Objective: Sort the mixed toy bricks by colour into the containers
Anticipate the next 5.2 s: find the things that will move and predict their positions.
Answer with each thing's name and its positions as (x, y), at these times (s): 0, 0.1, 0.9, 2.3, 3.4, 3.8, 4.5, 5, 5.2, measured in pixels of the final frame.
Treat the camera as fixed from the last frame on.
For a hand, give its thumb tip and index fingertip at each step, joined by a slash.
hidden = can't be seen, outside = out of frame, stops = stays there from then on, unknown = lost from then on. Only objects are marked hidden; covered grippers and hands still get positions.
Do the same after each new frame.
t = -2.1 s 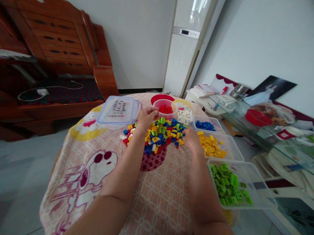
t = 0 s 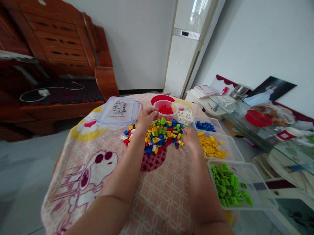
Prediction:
blue toy brick: hidden hidden hidden hidden (180, 130) (200, 125) hidden hidden hidden
blue toy brick: hidden hidden hidden hidden hidden hidden (177, 130) (181, 129) (188, 127)
right hand: (184, 132)/(181, 134) (183, 132)/(180, 135) (188, 129)/(184, 130) (182, 131)/(179, 129) (180, 134)/(178, 128) (199, 128)/(200, 121) (176, 131)/(176, 129) (178, 131)/(178, 128) (186, 128)/(186, 124)

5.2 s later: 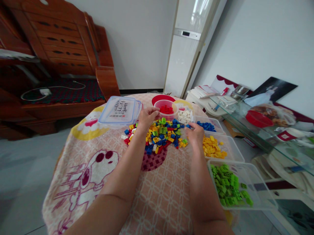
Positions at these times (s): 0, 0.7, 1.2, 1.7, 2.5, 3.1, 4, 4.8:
blue toy brick: hidden hidden hidden (179, 132) (194, 124) hidden hidden hidden
blue toy brick: hidden hidden hidden hidden hidden (176, 135) (193, 128) hidden
right hand: (186, 128)/(187, 123) (184, 130)/(182, 128) (182, 136)/(177, 132) (182, 136)/(177, 132) (193, 126)/(191, 122) (177, 137)/(174, 136) (197, 127)/(196, 123) (178, 130)/(174, 130)

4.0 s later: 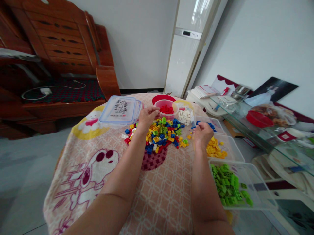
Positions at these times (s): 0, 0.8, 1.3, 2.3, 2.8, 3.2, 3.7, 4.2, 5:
blue toy brick: hidden hidden hidden hidden hidden (177, 134) (192, 124) hidden hidden
blue toy brick: (177, 144) (177, 144) (177, 144) (177, 144) (177, 144) (177, 144) (177, 144) (177, 144) (177, 135)
right hand: (198, 127)/(196, 123) (178, 130)/(175, 130) (173, 135)/(171, 135) (180, 135)/(178, 135) (175, 143)/(172, 140) (176, 137)/(175, 135) (191, 125)/(192, 122) (179, 137)/(178, 138) (177, 141)/(175, 139)

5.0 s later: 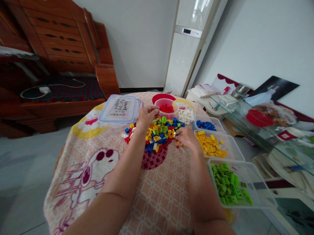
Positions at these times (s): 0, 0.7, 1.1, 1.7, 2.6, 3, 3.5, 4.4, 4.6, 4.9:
blue toy brick: (178, 134) (196, 123) hidden hidden hidden hidden hidden hidden hidden hidden
blue toy brick: hidden hidden hidden hidden (177, 127) (189, 127) hidden hidden hidden hidden
blue toy brick: hidden hidden hidden hidden hidden hidden hidden hidden (178, 129) (193, 124)
right hand: (177, 140)/(175, 139) (197, 124)/(196, 120) (184, 128)/(181, 122) (182, 130)/(178, 124) (178, 130)/(174, 125) (192, 125)/(190, 121) (193, 124)/(189, 121) (180, 131)/(173, 128) (180, 130)/(174, 127) (191, 125)/(190, 120)

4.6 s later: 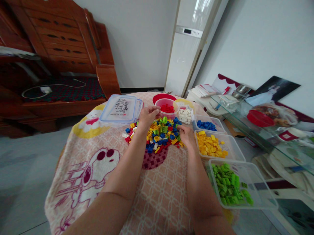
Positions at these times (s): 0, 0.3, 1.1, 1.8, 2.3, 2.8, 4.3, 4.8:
blue toy brick: (178, 129) (193, 124) hidden hidden hidden hidden hidden hidden
blue toy brick: hidden hidden hidden (177, 129) (202, 125) hidden hidden hidden
blue toy brick: hidden hidden hidden hidden hidden hidden (177, 134) (192, 123)
right hand: (181, 130)/(174, 127) (192, 125)/(190, 120) (175, 131)/(172, 131) (177, 130)/(174, 131) (201, 125)/(200, 121) (181, 130)/(178, 128) (176, 137)/(173, 136) (191, 124)/(190, 120)

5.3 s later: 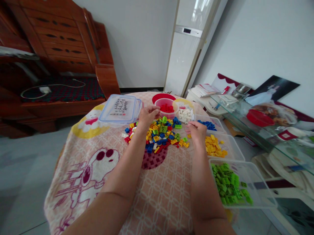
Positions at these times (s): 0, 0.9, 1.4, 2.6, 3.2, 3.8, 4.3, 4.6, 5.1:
blue toy brick: hidden (173, 134) (195, 122) hidden hidden hidden hidden hidden hidden
blue toy brick: hidden hidden hidden hidden hidden (175, 120) (175, 120) (175, 120) (182, 121)
right hand: (189, 125)/(186, 122) (171, 136)/(171, 137) (194, 123)/(194, 120) (178, 128)/(175, 125) (182, 126)/(178, 126) (193, 123)/(192, 119) (172, 124)/(171, 120) (172, 123)/(171, 121) (186, 120)/(182, 125)

